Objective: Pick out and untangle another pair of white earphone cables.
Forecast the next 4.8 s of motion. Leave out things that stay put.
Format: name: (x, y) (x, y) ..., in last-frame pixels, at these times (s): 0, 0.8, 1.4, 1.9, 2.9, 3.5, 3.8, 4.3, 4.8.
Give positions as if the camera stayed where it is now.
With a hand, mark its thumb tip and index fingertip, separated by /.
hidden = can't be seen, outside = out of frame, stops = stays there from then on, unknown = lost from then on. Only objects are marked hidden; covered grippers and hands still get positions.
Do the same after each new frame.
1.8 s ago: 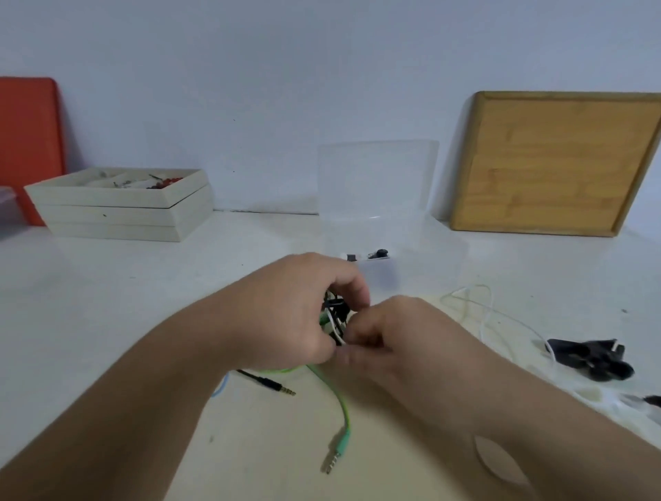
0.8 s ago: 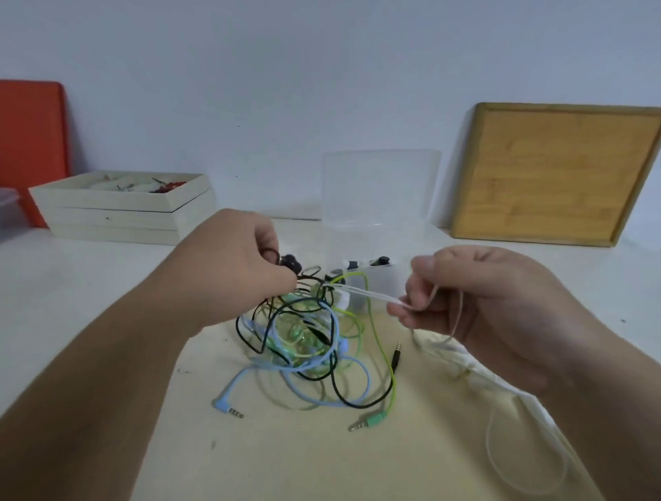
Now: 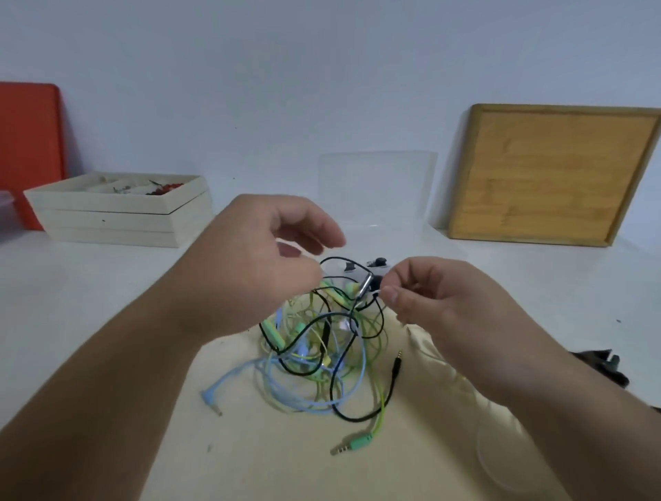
white earphones: (434, 353) (458, 355) (423, 313) (466, 363) (460, 321) (441, 315) (435, 315) (423, 305) (449, 316)
tangle of green, blue and black earphones: (315, 341) (320, 351) (319, 348) (326, 349) (322, 350) (290, 363) (308, 362) (307, 358) (304, 346)
left hand: (322, 277)/(348, 250) (377, 254)/(324, 289) (323, 265)/(323, 263) (364, 294)/(366, 268) (360, 290)/(372, 268) (391, 316)/(355, 260) (365, 311)/(361, 294) (355, 248)/(368, 261) (314, 248)/(314, 280)
right hand: (383, 286)/(391, 308) (381, 289)/(386, 306) (396, 278)/(395, 289) (421, 248)/(425, 259) (435, 239)/(438, 254) (424, 247)/(428, 258) (429, 245)/(430, 251) (414, 258)/(420, 270) (434, 241)/(437, 255)

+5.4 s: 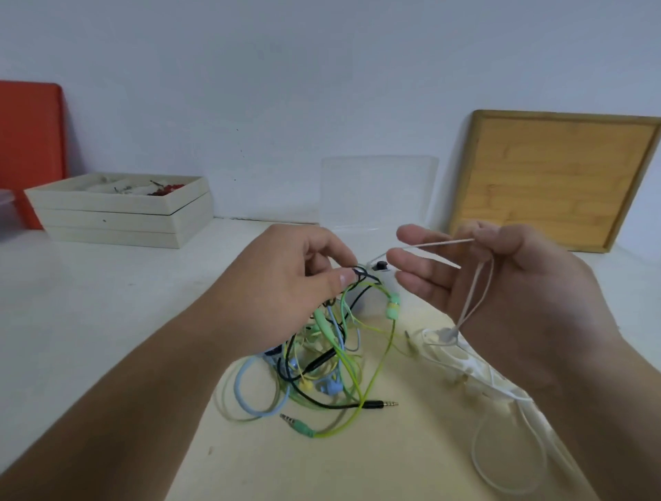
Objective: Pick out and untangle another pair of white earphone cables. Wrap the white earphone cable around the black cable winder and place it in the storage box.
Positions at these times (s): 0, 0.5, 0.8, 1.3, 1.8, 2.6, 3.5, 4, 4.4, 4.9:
white earphones: (462, 318) (444, 327) (453, 332) (462, 338) (446, 326) (443, 330) (578, 343) (583, 394) (538, 370) (419, 327)
tangle of green, blue and black earphones: (318, 356) (317, 354) (314, 354) (249, 349) (246, 332) stops
black cable winder: (615, 371) (615, 371) (615, 371) (615, 371) (615, 371) (615, 371) (615, 371) (537, 328) (478, 296) (408, 258)
left hand: (356, 272)/(361, 266) (366, 263)/(353, 283) (350, 274)/(344, 275) (259, 254)/(272, 271) (329, 289)/(387, 246) (382, 274)/(400, 251) (465, 265)/(492, 285) unknown
right hand: (461, 244)/(469, 254) (416, 282)/(415, 298) (426, 268)/(438, 284) (437, 256)/(435, 279) (444, 259)/(439, 274) (427, 307)/(431, 308) (556, 295)/(570, 289) (612, 348)/(622, 345) (566, 315)/(561, 315) (433, 271)/(437, 272)

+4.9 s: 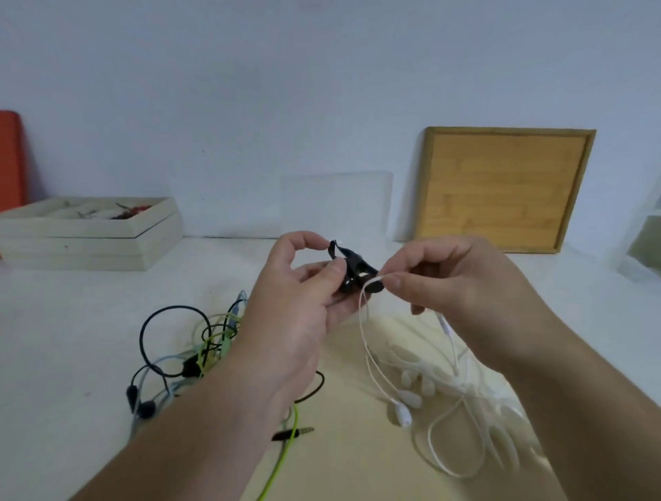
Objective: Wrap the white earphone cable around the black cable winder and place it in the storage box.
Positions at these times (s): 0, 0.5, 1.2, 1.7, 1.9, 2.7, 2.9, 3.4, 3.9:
white earphones: (366, 336) (378, 333) (419, 330) (428, 305) (459, 302) (458, 299) (458, 301) (362, 314) (364, 316)
black cable winder: (356, 271) (381, 283) (383, 290) (384, 307) (387, 308) (403, 308) (412, 303) (351, 238) (349, 243)
left hand: (339, 262)/(335, 246) (377, 300)/(381, 268) (378, 280)/(401, 274) (368, 298)/(405, 298) (369, 304)/(410, 292) (396, 314)/(413, 296) (402, 315)/(420, 292) (344, 256)/(353, 231) (342, 256)/(355, 234)
right hand: (377, 283)/(380, 283) (389, 263)/(389, 273) (391, 259)/(394, 275) (443, 220)/(441, 231) (477, 207)/(479, 213) (478, 210)/(480, 217) (469, 225)/(467, 231) (360, 336)/(368, 350) (379, 336)/(383, 352)

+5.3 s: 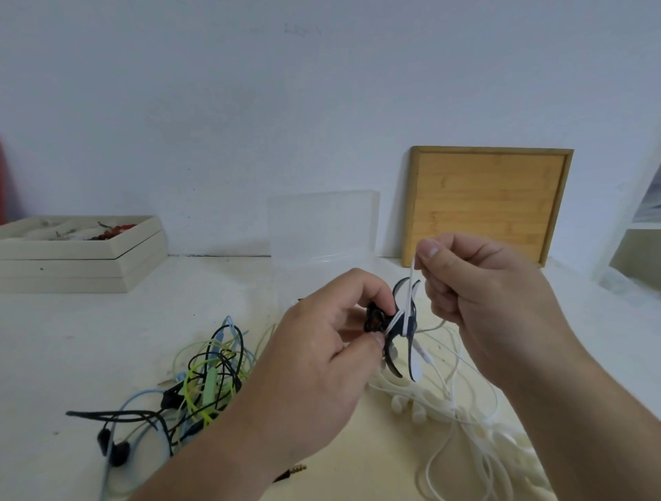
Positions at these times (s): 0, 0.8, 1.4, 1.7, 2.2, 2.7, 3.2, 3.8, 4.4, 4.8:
white earphones: (410, 305) (350, 301) (388, 309) (399, 316) (400, 317) (361, 289) (348, 296) (387, 319) (372, 297) (339, 298)
black cable winder: (396, 324) (339, 278) (373, 319) (386, 326) (391, 326) (355, 285) (338, 286) (375, 325) (365, 298) (326, 283)
left hand: (383, 331)/(404, 312) (335, 289)/(344, 276) (359, 326)/(381, 321) (375, 336)/(393, 322) (380, 335)/(397, 320) (351, 296)/(359, 282) (334, 293)/(345, 279) (361, 326)/(383, 321) (360, 306)/(370, 295) (322, 291)/(327, 274)
right hand: (416, 248)/(418, 276) (354, 327)/(354, 370) (403, 271)/(404, 305) (404, 263)/(411, 294) (406, 254)/(405, 287) (359, 306)/(371, 357) (356, 325)/(376, 364) (406, 260)/(400, 289) (373, 313)/(376, 353) (356, 329)/(347, 354)

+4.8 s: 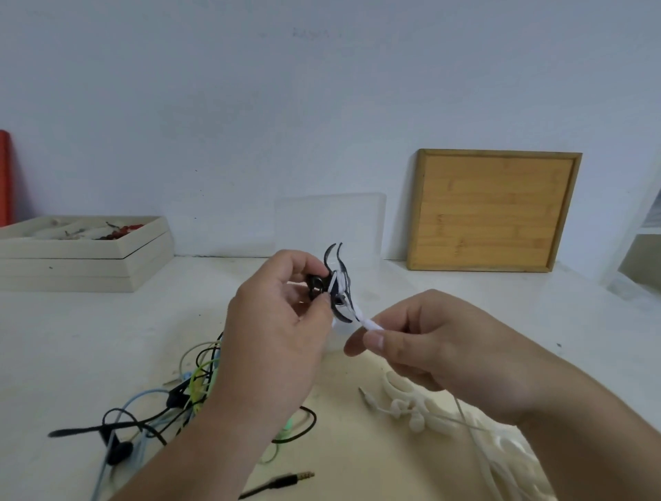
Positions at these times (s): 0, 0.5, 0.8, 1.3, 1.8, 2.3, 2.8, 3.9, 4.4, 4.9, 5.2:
white earphones: (346, 300) (395, 316) (395, 313) (398, 307) (345, 285) (381, 318) (385, 294) (373, 314) (405, 317) (406, 320) (363, 278)
black cable winder: (333, 285) (374, 327) (379, 316) (387, 310) (337, 285) (369, 323) (376, 299) (364, 314) (393, 322) (396, 322) (353, 283)
left hand: (329, 292)/(334, 276) (365, 328)/(385, 321) (366, 321)/(386, 309) (368, 318)/(389, 305) (335, 292)/(337, 275) (356, 325)/(379, 318) (368, 311)/(381, 294) (349, 320)/(372, 310) (377, 332)/(397, 319) (382, 332)/(401, 317) (347, 299)/(358, 282)
right hand: (363, 332)/(353, 356) (409, 264)/(416, 306) (421, 255)/(422, 293) (406, 286)/(409, 316) (355, 329)/(367, 384) (415, 279)/(417, 317) (385, 303)/(388, 348) (404, 293)/(403, 336) (413, 264)/(425, 304) (404, 305)/(415, 318) (364, 328)/(386, 366)

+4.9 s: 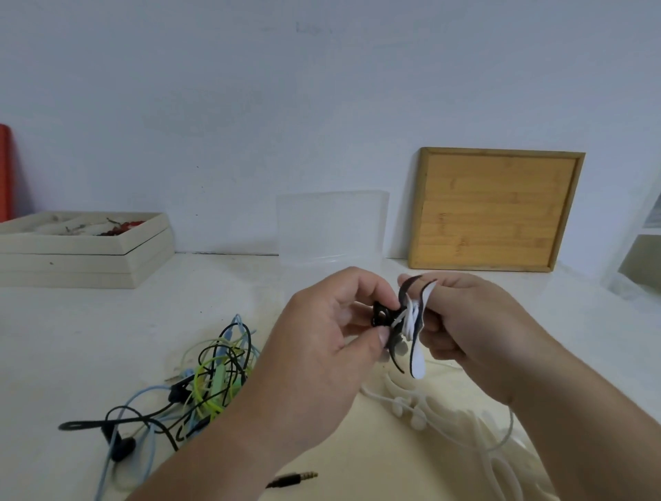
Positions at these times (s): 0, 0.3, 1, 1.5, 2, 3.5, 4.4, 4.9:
white earphones: (409, 318) (366, 276) (355, 299) (404, 333) (403, 317) (362, 289) (408, 323) (369, 285)
black cable winder: (400, 320) (357, 280) (345, 298) (392, 334) (393, 320) (351, 290) (398, 323) (359, 287)
left hand: (386, 330)/(405, 315) (350, 297)/(363, 280) (340, 304)/(353, 295) (379, 338)/(398, 324) (376, 330)/(396, 317) (348, 299)/(360, 284) (381, 333)/(402, 320) (348, 299)/(364, 281)
right hand: (407, 303)/(418, 316) (367, 326)/(389, 364) (376, 317)/(403, 374) (441, 249)/(430, 276) (423, 257)/(415, 286) (363, 356)/(401, 407) (407, 275)/(406, 312) (362, 318)/(377, 371)

